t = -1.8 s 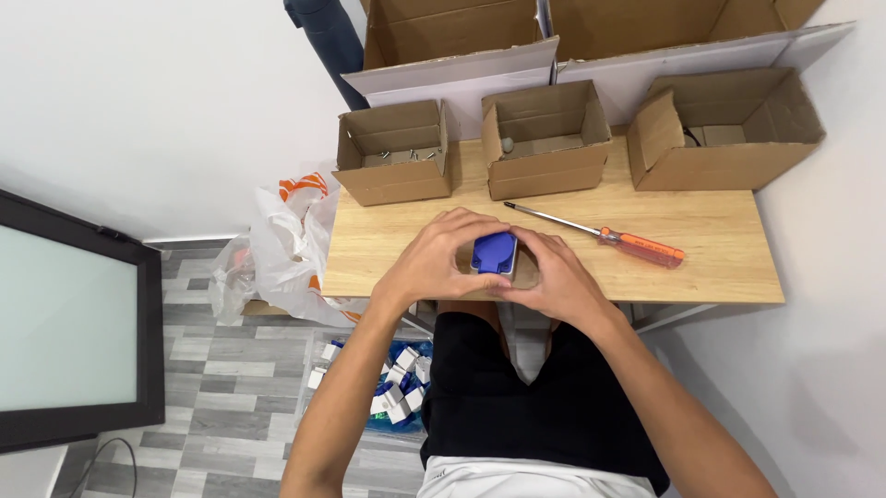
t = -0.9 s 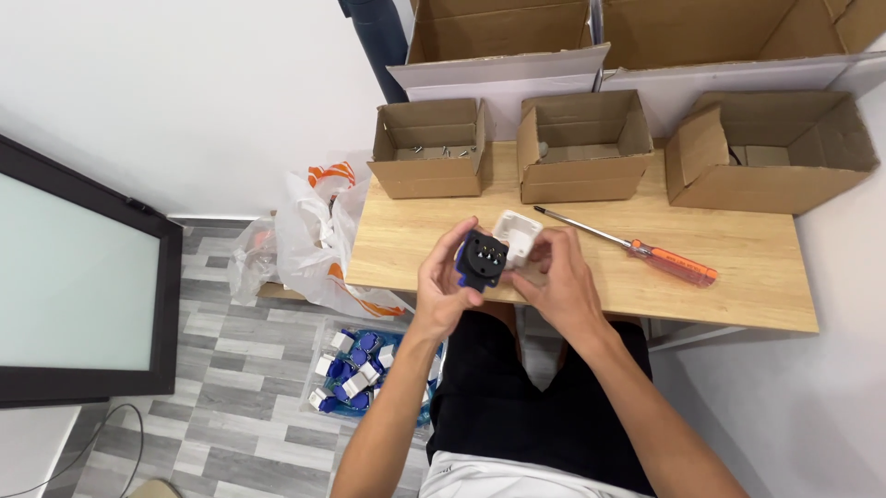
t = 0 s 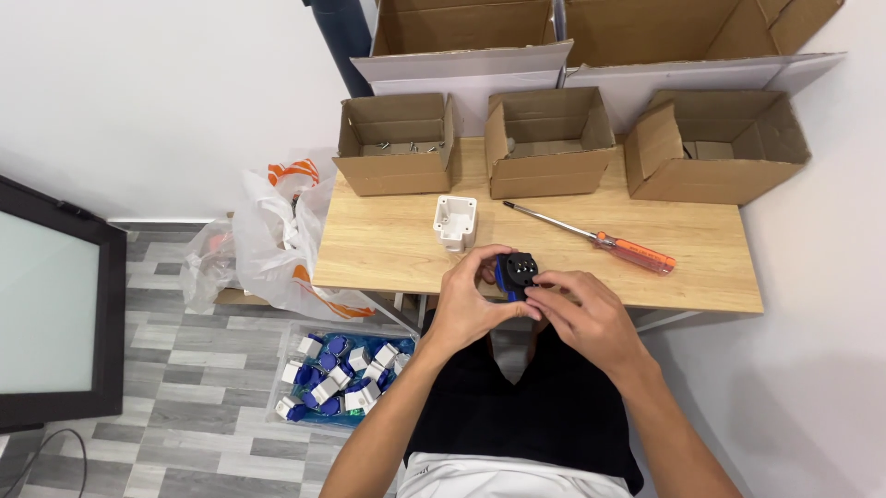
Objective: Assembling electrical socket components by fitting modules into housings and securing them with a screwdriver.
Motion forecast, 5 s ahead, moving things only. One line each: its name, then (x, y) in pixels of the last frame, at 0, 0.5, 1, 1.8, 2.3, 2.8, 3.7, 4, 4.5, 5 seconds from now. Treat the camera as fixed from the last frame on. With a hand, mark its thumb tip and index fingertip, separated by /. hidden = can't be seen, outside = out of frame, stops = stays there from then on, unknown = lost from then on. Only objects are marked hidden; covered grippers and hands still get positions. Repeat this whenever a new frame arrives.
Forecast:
blue socket module with flip lid: (515, 274) (520, 275) (531, 300) (555, 325) (551, 292) (536, 240) (536, 238) (536, 237) (536, 238) (536, 247)
black rubber gasket: (521, 284) (530, 280) (628, 219) hidden hidden hidden hidden hidden hidden hidden
left hand: (538, 315)/(510, 253) (535, 305)/(516, 250) (549, 336)/(525, 268) (563, 375)/(553, 284) (574, 344)/(549, 247) (550, 279)/(531, 210) (547, 275)/(532, 210) (544, 274)/(531, 208) (545, 273)/(532, 207) (541, 281)/(534, 217)
right hand: (537, 296)/(531, 293) (541, 288)/(541, 281) (671, 236)/(668, 232) (769, 163)/(787, 146) (593, 287)/(586, 253) (542, 269)/(551, 210) (546, 264)/(549, 210) (546, 264)/(549, 210) (545, 264)/(549, 210) (547, 276)/(546, 222)

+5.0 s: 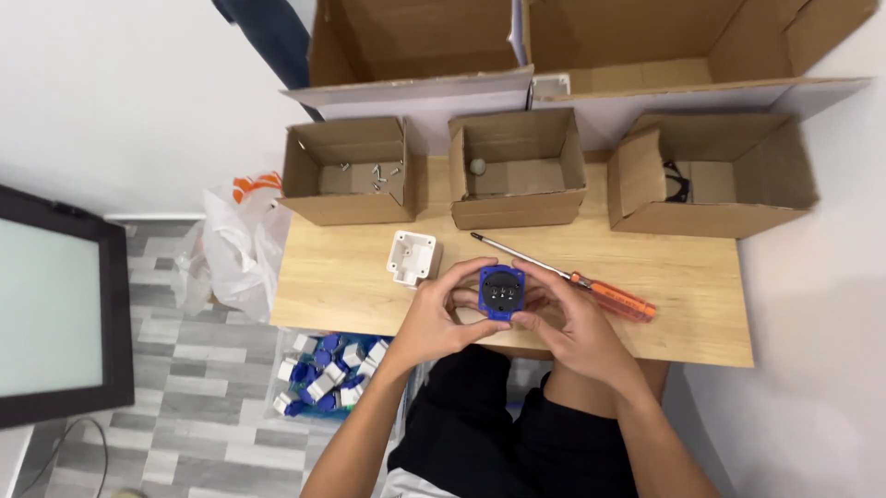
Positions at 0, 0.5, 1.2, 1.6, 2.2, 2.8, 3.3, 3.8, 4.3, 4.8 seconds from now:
blue socket module with flip lid: (501, 292) (504, 300) (515, 278) (517, 119) (504, 93) (493, 52) (495, 72) (484, 90) (479, 77) (445, 80)
left hand: (504, 332)/(498, 260) (496, 323)/(493, 257) (511, 301)/(516, 239) (506, 164)/(512, 52) (469, 39)/outside (485, 101)/outside (481, 134)/outside (476, 161)/outside (468, 128)/(438, 16) outside/(414, 18)
right hand: (513, 322)/(513, 263) (524, 333)/(525, 282) (533, 310)/(537, 256) (549, 173)/(556, 69) (563, 109)/(539, 84) (517, 135)/outside (514, 132)/(538, 2) (509, 135)/(524, 18) (507, 117)/(515, 20) (475, 146)/(481, 17)

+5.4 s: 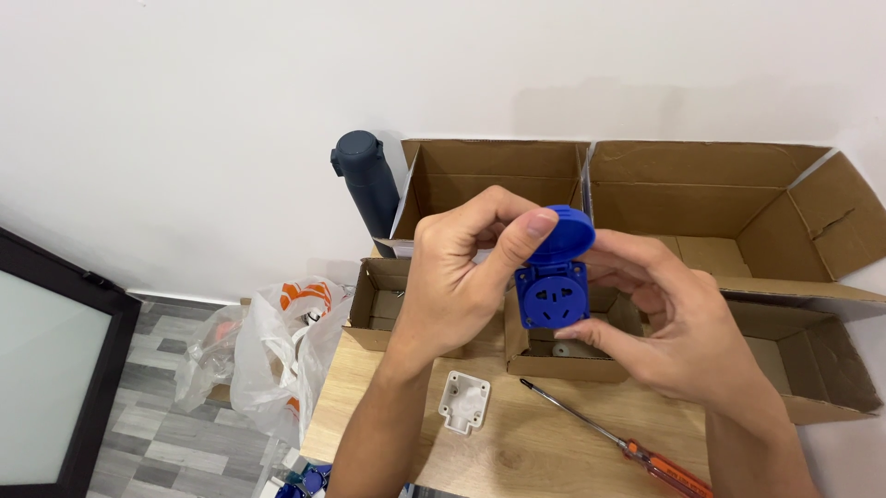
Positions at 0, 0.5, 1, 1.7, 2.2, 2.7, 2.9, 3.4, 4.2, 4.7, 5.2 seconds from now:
blue socket module with flip lid: (552, 286) (557, 291) (584, 318) (606, 275) (598, 266) (601, 271) (624, 266) (598, 274) (478, 200) hidden hidden
empty white socket housing: (464, 401) (464, 401) (464, 401) (464, 401) (464, 401) (464, 401) (464, 401) (464, 401) (453, 409) (458, 410) (602, 278)
left hand: (546, 219)/(552, 232) (551, 239)/(555, 245) (602, 390)/(596, 283) (609, 338)/(605, 223) (627, 317)/(619, 214) (567, 292)/(612, 263) (622, 344)/(630, 225) (608, 306)/(627, 245) (519, 194)/(503, 200) (532, 214)/(520, 198) (559, 239)/(584, 213)
right hand: (565, 337)/(581, 238) (573, 351)/(612, 253) (596, 354)/(633, 260) (596, 324)/(655, 251) (604, 302)/(628, 275) (637, 304)/(649, 218) (637, 312)/(677, 244) (648, 284)/(608, 319) (455, 459)/(434, 404) (476, 453)/(439, 409) (581, 326)/(638, 236)

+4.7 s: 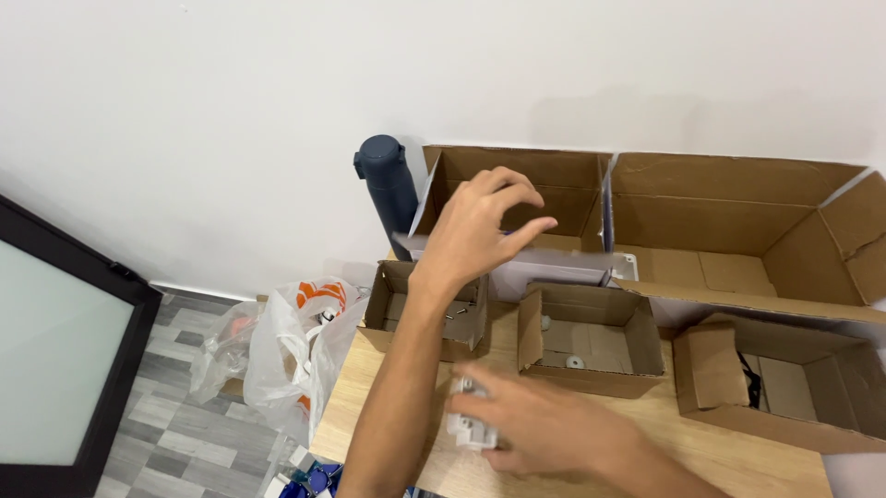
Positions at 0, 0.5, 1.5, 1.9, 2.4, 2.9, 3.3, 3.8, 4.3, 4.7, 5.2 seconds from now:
empty white socket housing: (471, 416) (632, 288) (696, 289) (663, 307) (664, 285) (635, 268) (645, 272) (664, 289) (662, 271) (691, 256) (680, 242)
left hand: (553, 223)/(541, 206) (583, 247)/(608, 223) (663, 422)/(666, 212) (651, 347)/(651, 207) (637, 310)/(676, 280) (648, 327)/(640, 195) (596, 291)/(659, 221) (629, 333)/(636, 191) (631, 286)/(652, 238) (654, 321)/(658, 205) (660, 335)/(661, 242)
right hand: (487, 461)/(451, 415) (601, 337)/(664, 247) (620, 339)/(674, 225) (627, 345)/(642, 284) (640, 339)/(653, 221) (634, 293)/(633, 252) (689, 341)/(698, 185) (645, 336)/(666, 242) (714, 329)/(690, 194) (642, 312)/(728, 206) (654, 272)/(688, 214)

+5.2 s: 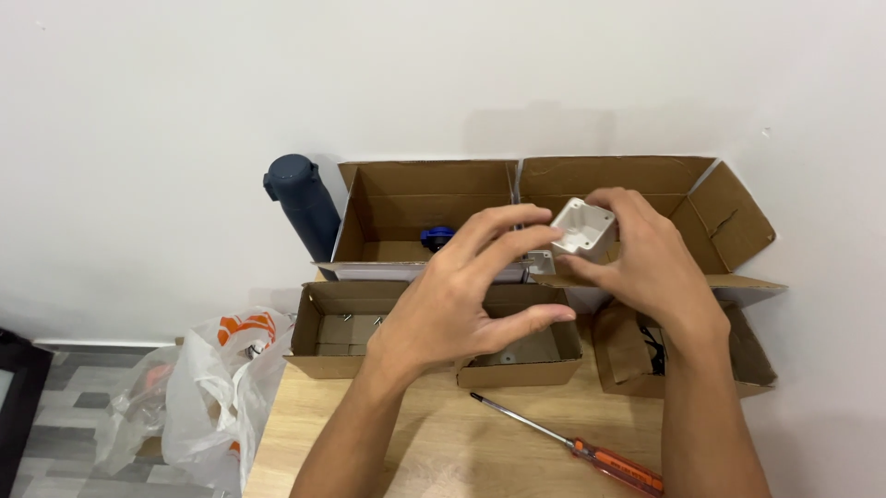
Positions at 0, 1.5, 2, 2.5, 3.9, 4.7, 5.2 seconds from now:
empty white socket housing: (583, 230) hidden hidden hidden (672, 264) stops
assembled white and blue socket: hidden outside outside outside (516, 470) (505, 471) (505, 470)
left hand: (568, 315)/(558, 229) outside outside outside outside/(511, 439) outside/(504, 440) outside/(503, 438)

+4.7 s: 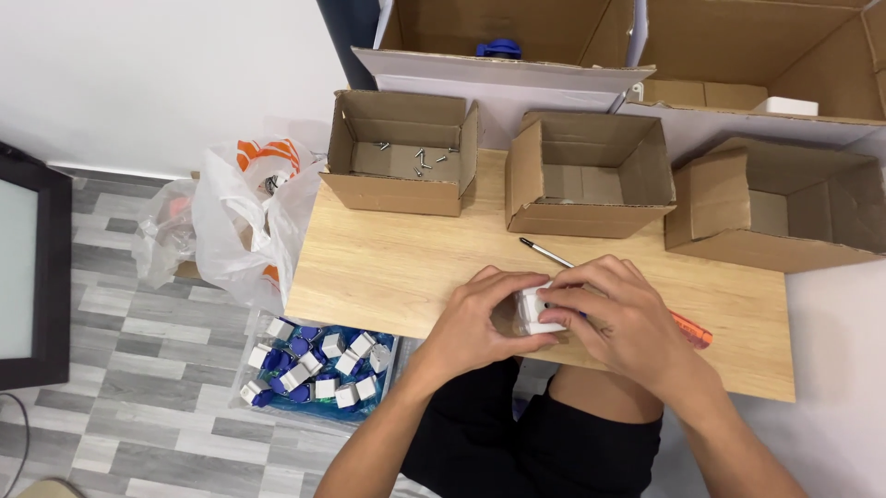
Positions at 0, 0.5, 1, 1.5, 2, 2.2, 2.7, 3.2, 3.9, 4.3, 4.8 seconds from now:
small white threaded cap: (550, 304) (544, 304) (547, 306) (548, 306) (549, 306) (549, 306) hidden hidden (551, 307) (575, 277) (602, 189)
right hand: (549, 309)/(547, 303) (541, 320)/(545, 301) (555, 321)/(540, 290) (562, 318)/(526, 300) (568, 312)/(528, 315) (543, 334)/(526, 295) (561, 324)/(526, 308) (560, 315)/(529, 317) (559, 319)/(538, 307) (575, 292)/(570, 268) (606, 181)/(604, 170)

